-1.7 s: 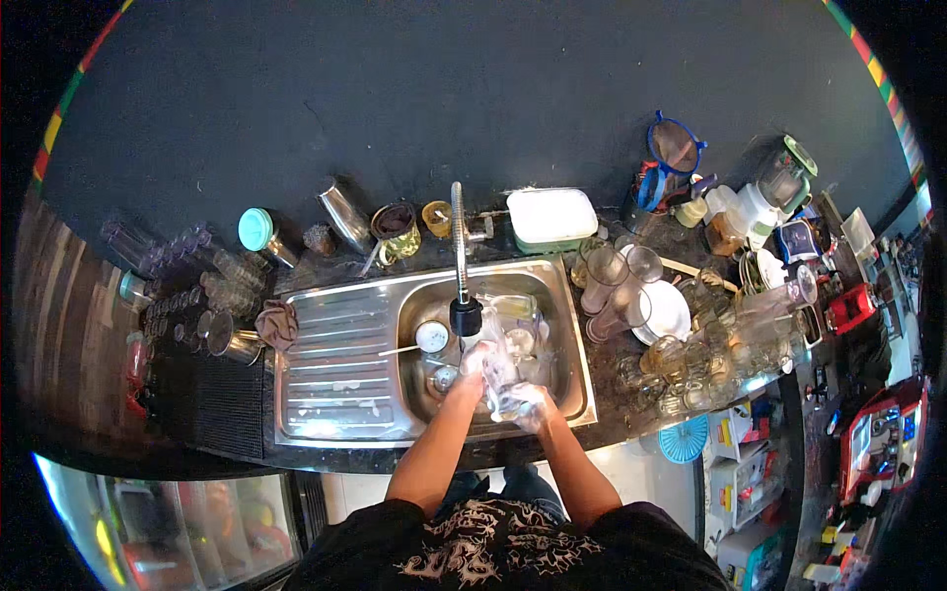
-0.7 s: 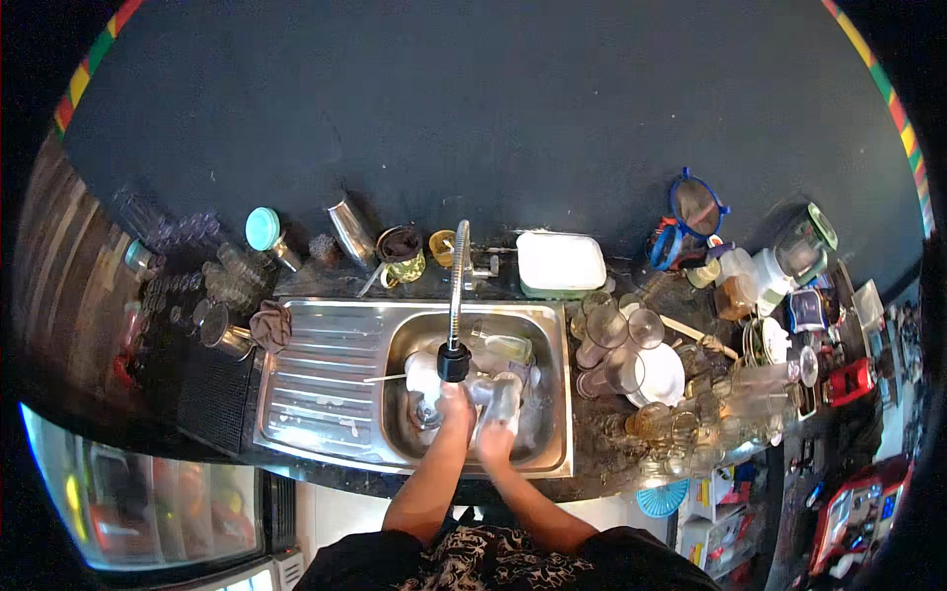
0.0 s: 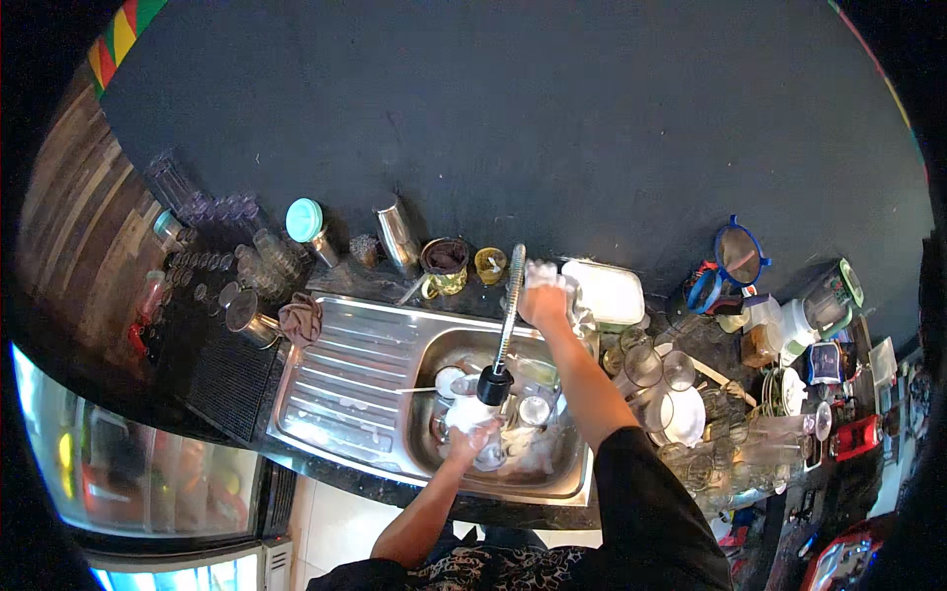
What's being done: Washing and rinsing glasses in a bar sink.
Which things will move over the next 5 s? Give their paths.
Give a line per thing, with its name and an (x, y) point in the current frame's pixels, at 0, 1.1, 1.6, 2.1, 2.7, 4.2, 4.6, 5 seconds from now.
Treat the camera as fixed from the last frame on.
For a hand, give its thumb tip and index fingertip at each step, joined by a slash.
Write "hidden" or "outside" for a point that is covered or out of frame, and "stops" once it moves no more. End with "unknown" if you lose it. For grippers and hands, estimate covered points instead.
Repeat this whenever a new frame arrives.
tall clear purple-tinted glass: (471, 421) (475, 426) (486, 420) (474, 403) (470, 405) (501, 436) (506, 442) (517, 449)
left hand: (495, 420)/(487, 409) (497, 427)/(494, 419) (504, 430)/(502, 415) (468, 376)/(477, 377) (460, 379)/(481, 385) (481, 396)/(500, 395) (486, 412)/(494, 408) (486, 410)/(498, 408)
right hand: (529, 298)/(539, 274) (532, 293)/(538, 276) (523, 380)/(529, 371) (479, 418)/(487, 407) (471, 409)/(477, 394) (514, 455)/(518, 443) (525, 459)/(536, 441) (526, 464)/(539, 445)

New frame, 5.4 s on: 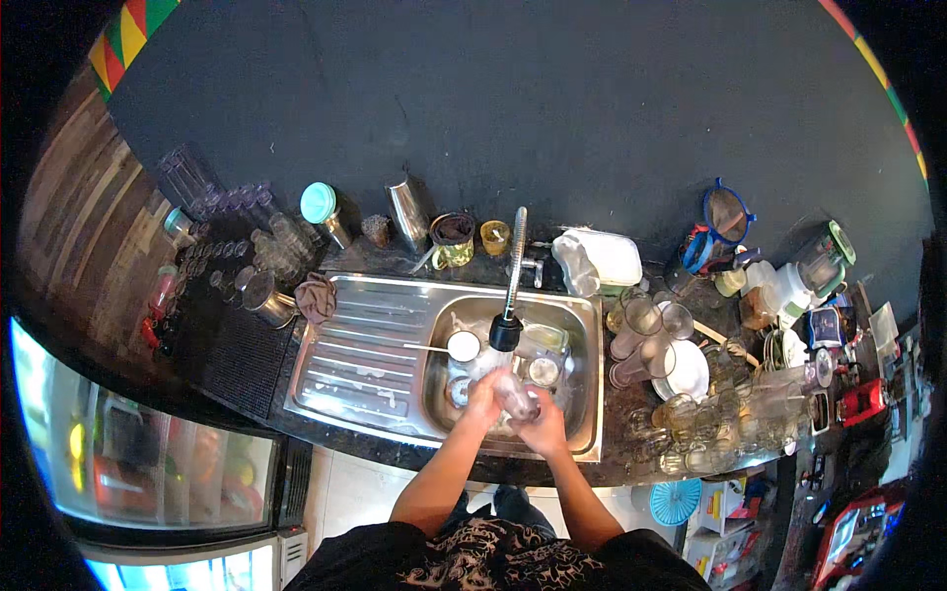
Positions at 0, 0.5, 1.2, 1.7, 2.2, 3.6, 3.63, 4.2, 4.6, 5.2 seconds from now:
tall clear purple-tinted glass: (513, 396) (494, 375) (512, 378) (493, 376) (492, 373) (518, 388) (523, 389) (491, 379) (501, 388) (504, 393)
left hand: (503, 370)/(507, 367) (509, 393)/(490, 357) (526, 399)/(516, 362) (505, 398)/(492, 356) (515, 394)/(495, 358) (485, 362)/(499, 366) (488, 364)/(505, 369) (495, 380)/(469, 352) (438, 363)/(440, 351) (434, 360)/(437, 350)
right hand: (515, 421)/(527, 395) (478, 400)/(487, 376) (493, 410)/(509, 387) (492, 395)/(505, 371) (480, 408)/(483, 394) (534, 413)/(549, 388) (540, 409)/(556, 386) (492, 407)/(513, 382) (487, 411)/(493, 385) (492, 409)/(505, 383)

